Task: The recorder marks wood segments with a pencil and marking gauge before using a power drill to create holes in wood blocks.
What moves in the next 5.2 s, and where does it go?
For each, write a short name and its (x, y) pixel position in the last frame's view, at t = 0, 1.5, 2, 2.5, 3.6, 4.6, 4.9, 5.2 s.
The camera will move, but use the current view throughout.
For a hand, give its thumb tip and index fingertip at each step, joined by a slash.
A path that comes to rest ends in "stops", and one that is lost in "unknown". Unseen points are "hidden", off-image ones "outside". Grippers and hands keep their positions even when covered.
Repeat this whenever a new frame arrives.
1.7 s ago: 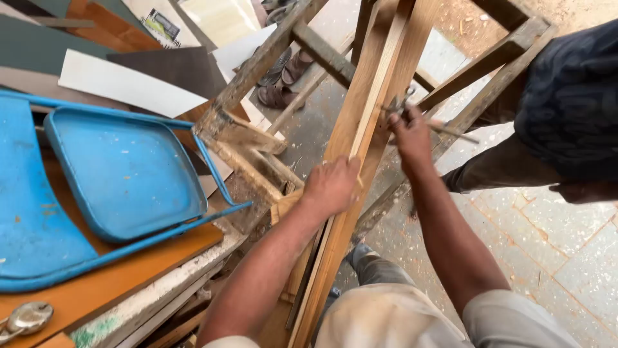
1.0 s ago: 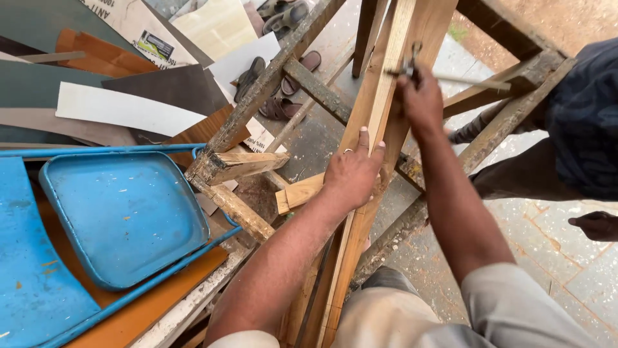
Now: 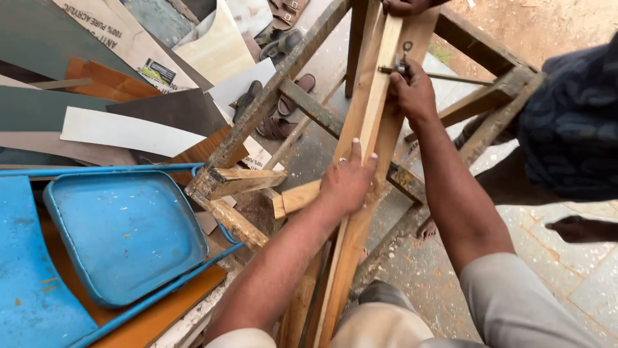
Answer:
metal marking gauge: (404, 68) hidden hidden hidden hidden (342, 196) stops
short wooden block: hidden outside outside outside (360, 325) (356, 325) stops
black pen with blue ends: hidden hidden hidden hidden (395, 322) (349, 307) (349, 295) (352, 293)
left hand: (359, 195)/(373, 154) outside outside outside (369, 335)/(353, 323) (363, 334)/(348, 323) stops

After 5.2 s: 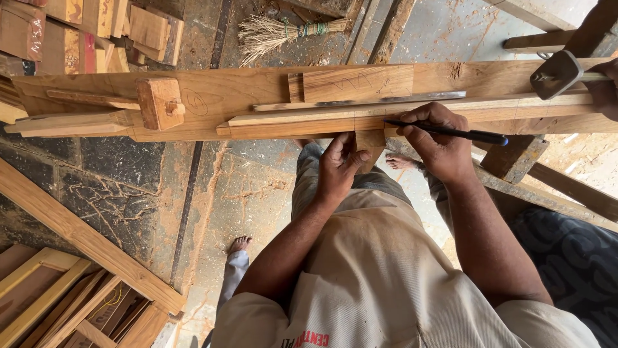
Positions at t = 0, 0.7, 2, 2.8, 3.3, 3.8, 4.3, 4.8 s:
short wooden block: (370, 145) (372, 147) (372, 167) stops

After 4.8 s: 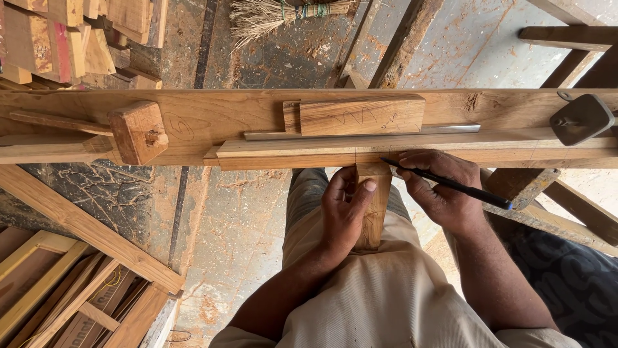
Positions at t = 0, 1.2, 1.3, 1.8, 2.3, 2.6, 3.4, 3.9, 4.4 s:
short wooden block: (372, 205) (377, 202) (377, 202) (378, 204) (377, 208) (351, 213) (282, 211) (337, 209) (396, 225)
short wooden block with pencil scribbles: (356, 115) (356, 115) (356, 115) (356, 115) (356, 115) (356, 115) (356, 115) (356, 115) (379, 106)
black pen with blue ends: (447, 183) (436, 176) (436, 176) (439, 177) (455, 170) (446, 199) (338, 231) (380, 243) (426, 268)
left hand: (371, 184)/(366, 173) (373, 186)/(368, 172) (374, 186)/(368, 172) (374, 186)/(369, 173) (374, 186)/(369, 174) (342, 196)/(338, 182) (220, 205)/(222, 181) (330, 130)/(326, 94) (349, 123)/(352, 96)
right hand: (403, 170)/(407, 161) (396, 172)/(397, 160) (396, 172)/(397, 160) (400, 172)/(400, 161) (418, 168)/(418, 160) (421, 196)/(422, 174) (319, 242)/(325, 208) (350, 251)/(374, 223) (391, 267)/(429, 245)

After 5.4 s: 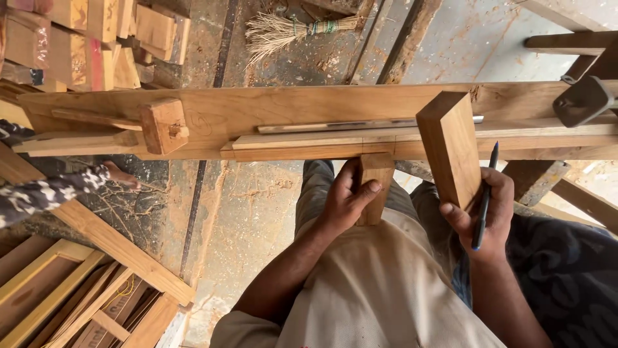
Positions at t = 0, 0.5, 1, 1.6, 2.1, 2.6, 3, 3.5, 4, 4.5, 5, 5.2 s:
short wooden block: (451, 152) (452, 152) (451, 151) (453, 150) (455, 152) (453, 153) (451, 153) (453, 155) (466, 144) (441, 183) (497, 219) (522, 219)
short wooden block with pencil scribbles: (374, 189) (378, 189) (380, 188) (380, 192) (383, 192) (382, 189) (383, 189) (382, 187) (333, 186) (221, 90) (206, 131) (205, 129)
black pen with blue ends: (486, 196) (488, 195) (488, 194) (490, 196) (489, 198) (490, 197) (487, 198) (489, 199) (497, 197) (475, 241) (519, 277) (540, 277)
left hand: (377, 182)/(374, 159) (381, 176)/(380, 162) (383, 174)/(382, 162) (385, 173)/(383, 162) (387, 173)/(385, 159) (387, 172)/(384, 157) (387, 171)/(385, 157) (386, 170)/(384, 157) (331, 187)/(317, 150) (239, 104)/(210, 85) (290, 121)/(262, 74) (446, 173)/(463, 129)
right hand: (444, 206)/(478, 178) (446, 206)/(479, 178) (446, 206)/(480, 174) (448, 207)/(481, 176) (449, 207)/(481, 180) (448, 206)/(482, 176) (444, 207)/(480, 176) (446, 207)/(480, 177) (458, 203)/(490, 183) (431, 240)/(472, 214) (472, 268)/(519, 250) (500, 268)/(542, 252)

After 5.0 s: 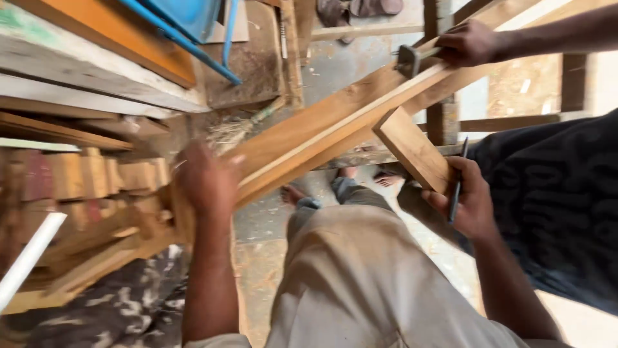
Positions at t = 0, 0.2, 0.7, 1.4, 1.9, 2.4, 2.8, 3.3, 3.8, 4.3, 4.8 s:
short wooden block: (415, 151) (436, 143) (434, 131) (438, 117) (441, 115) (440, 114) (439, 115) (440, 116) (439, 120) stops
black pen with blue ends: (458, 181) (479, 176) (466, 163) (500, 72) (497, 67) (496, 69) (494, 69) (504, 48) (479, 62) (476, 64) (476, 66)
left hand: (240, 167)/(204, 143) (367, 143)/(352, 108) (436, 121)/(426, 111) (433, 99)/(424, 98) (434, 99)/(428, 101) (434, 97)/(429, 100) (433, 98)/(429, 103) (433, 98)/(429, 105) (432, 101)/(427, 105) stops
right hand: (424, 196)/(446, 163) (448, 187)/(468, 158) (437, 173)/(465, 144) (477, 90)/(481, 73) (475, 86)/(475, 71) (475, 88)/(476, 72) (474, 87)/(474, 72) (483, 56)/(465, 53) (449, 77)/(445, 73) (445, 80)/(441, 75) (444, 81)/(441, 75)

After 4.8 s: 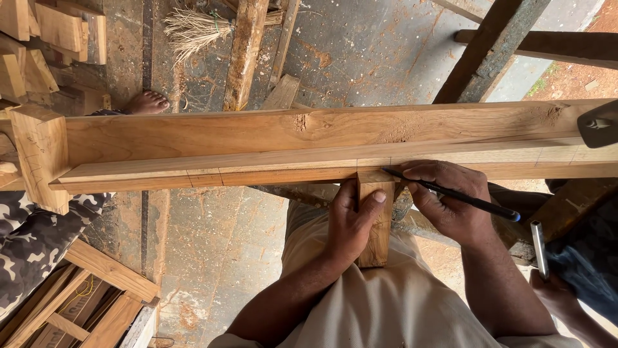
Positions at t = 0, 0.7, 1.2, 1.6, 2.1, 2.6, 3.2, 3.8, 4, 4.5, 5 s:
short wooden block: (375, 218) (376, 217) (376, 218) (377, 219) (369, 221) (369, 217) (464, 233) (532, 211) (538, 208) stops
black pen with blue ends: (452, 193) (446, 186) (437, 186) (438, 187) (481, 182) (551, 165) outside outside outside outside outside
long pale wooden strip: (374, 161) (374, 161) (374, 161) (374, 161) (374, 161) (353, 154) (329, 146) (387, 156) (384, 154) (384, 154) (379, 151)
left hand: (381, 195)/(379, 189) (381, 195)/(380, 188) (381, 194)/(379, 183) (381, 194)/(380, 184) (377, 197)/(378, 187) (384, 185)/(380, 176) (485, 208)/(477, 189) (548, 193)/(534, 172) (552, 190)/(540, 170) (556, 184)/(543, 170) (548, 184)/(535, 171)
right hand: (409, 183)/(411, 173) (406, 183)/(404, 173) (397, 185)/(397, 173) (397, 184)/(398, 172) (468, 168)/(466, 152) unknown

